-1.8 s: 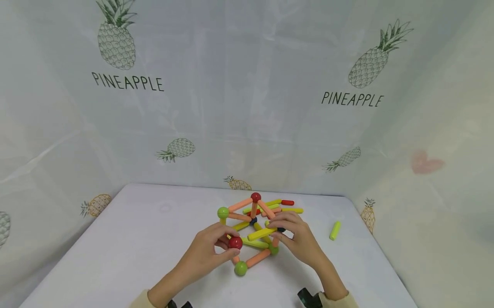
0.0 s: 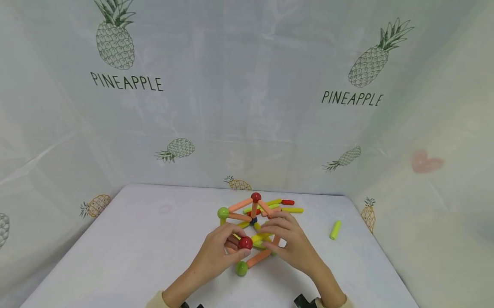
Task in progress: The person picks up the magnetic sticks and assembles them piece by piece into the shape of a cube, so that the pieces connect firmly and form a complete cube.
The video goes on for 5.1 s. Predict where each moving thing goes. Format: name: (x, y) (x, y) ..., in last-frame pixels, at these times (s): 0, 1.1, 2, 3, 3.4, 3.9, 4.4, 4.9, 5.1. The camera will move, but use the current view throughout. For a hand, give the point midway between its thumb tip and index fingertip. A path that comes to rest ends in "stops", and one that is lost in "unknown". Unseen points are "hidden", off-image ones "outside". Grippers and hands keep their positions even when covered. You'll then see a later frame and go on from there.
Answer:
left hand: (249, 249) (246, 249) (246, 250) (212, 197) (233, 210) (246, 223) (254, 217) (232, 216) (232, 215)
right hand: (262, 243) (250, 250) stops

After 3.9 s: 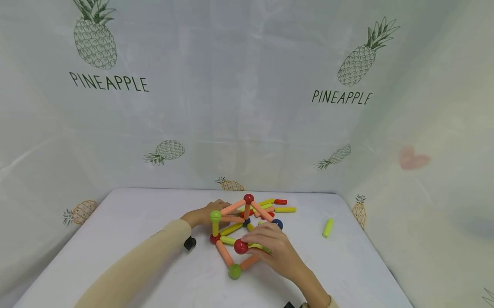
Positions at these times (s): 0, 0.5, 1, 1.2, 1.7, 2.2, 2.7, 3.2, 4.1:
long lime magnetic stick: hidden (238, 210) (237, 211) (236, 211) (223, 223) (193, 207) (224, 234) (230, 233) (231, 234)
left hand: (239, 224) (247, 218) (224, 218) (224, 217) (215, 221) (189, 212) (220, 227) (229, 226) (230, 230)

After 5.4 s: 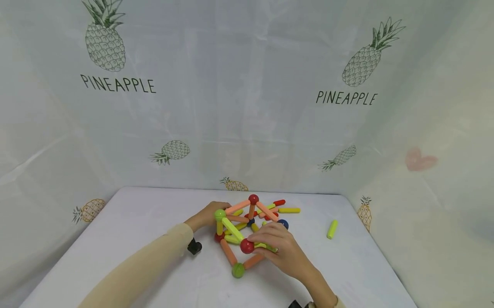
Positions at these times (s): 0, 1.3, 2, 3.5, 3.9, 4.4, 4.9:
red magnetic ball: (247, 246) (246, 246) (245, 247) (236, 252) stops
left hand: (233, 218) (233, 272) (244, 267) (243, 270) (244, 269) (241, 271) (238, 271)
right hand: (251, 252) (251, 251) (250, 252) (309, 210) (299, 205) (282, 207) (276, 207)

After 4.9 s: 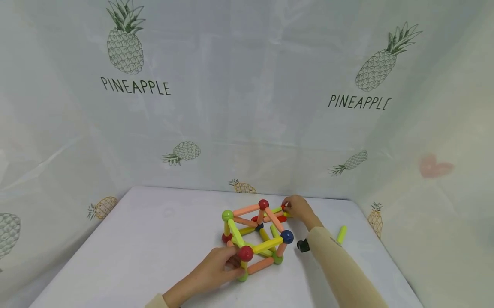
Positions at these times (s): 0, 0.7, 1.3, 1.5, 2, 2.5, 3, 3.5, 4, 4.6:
short red magnetic stick: (286, 208) (293, 200) (280, 201) (268, 209) (241, 220) stops
long yellow magnetic stick: (297, 214) (297, 214) (297, 214) (297, 214) (297, 214) (297, 214) (295, 215) (294, 216) (294, 211) (272, 220)
left hand: (247, 272) (236, 259) (226, 215) (228, 216) (228, 218) (230, 218) (232, 218) (236, 218) (242, 222) (242, 224)
right hand: (285, 211) (294, 201) (280, 205) (271, 213) (241, 225) (238, 225) (264, 207) (297, 215) (300, 216) (276, 228)

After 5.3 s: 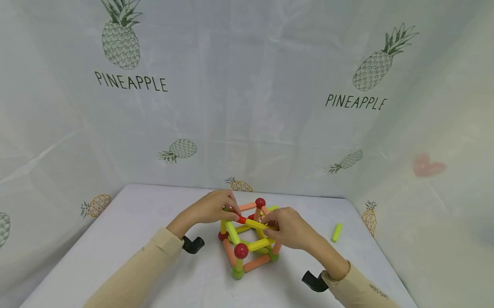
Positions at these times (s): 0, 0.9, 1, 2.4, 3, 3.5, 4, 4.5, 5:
red magnetic ball: (241, 251) (241, 251) (241, 251) (233, 246) (234, 244) (210, 226) (209, 222) (208, 216) (208, 216)
magnetic stick cube frame: (251, 237) (252, 238) (252, 237) (250, 235) (249, 234) (235, 236) (230, 235) stops
long lime magnetic stick: (232, 233) (232, 233) (232, 233) (227, 219) (228, 218) (221, 208) (219, 206) stops
short yellow magnetic stick: (239, 264) (239, 264) (239, 264) (237, 262) (236, 261) (209, 244) (202, 235) stops
short red magnetic stick: (239, 219) (241, 220) (241, 219) (236, 215) (236, 212) (233, 206) stops
long yellow magnetic stick: (259, 226) (261, 227) (261, 227) (258, 226) (260, 225) (243, 226) (235, 227) stops
short red magnetic stick: hidden hidden hidden (282, 218) (270, 236) (254, 259) (245, 257) (249, 252) (245, 255)
left hand: (240, 222) (240, 223) (240, 222) (243, 253) (242, 249) (214, 233) (208, 232) (234, 254) (229, 255)
right hand: (264, 233) (270, 222) (274, 217) (282, 225) (276, 247) (248, 266) (240, 262) (241, 257) (236, 259)

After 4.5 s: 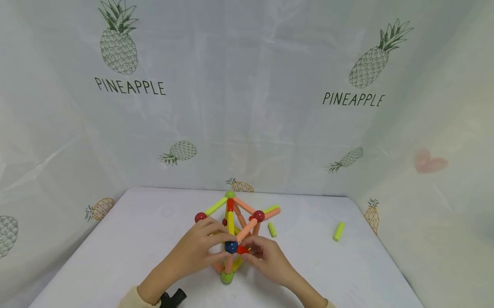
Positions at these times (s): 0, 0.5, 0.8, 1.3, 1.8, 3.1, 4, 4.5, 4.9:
short red magnetic stick: (242, 250) (236, 252) (236, 251) (221, 245) stops
long peach magnetic stick: (272, 214) (272, 214) (272, 214) (272, 214) (271, 214) (253, 246) (238, 252) (252, 249) (261, 252)
left hand: (233, 253) (228, 255) (227, 251) (230, 248) (232, 248) (215, 243) stops
right hand: (241, 257) (235, 258) (235, 258) (244, 253) (274, 218) (253, 251) (238, 257) (250, 254) (263, 259)

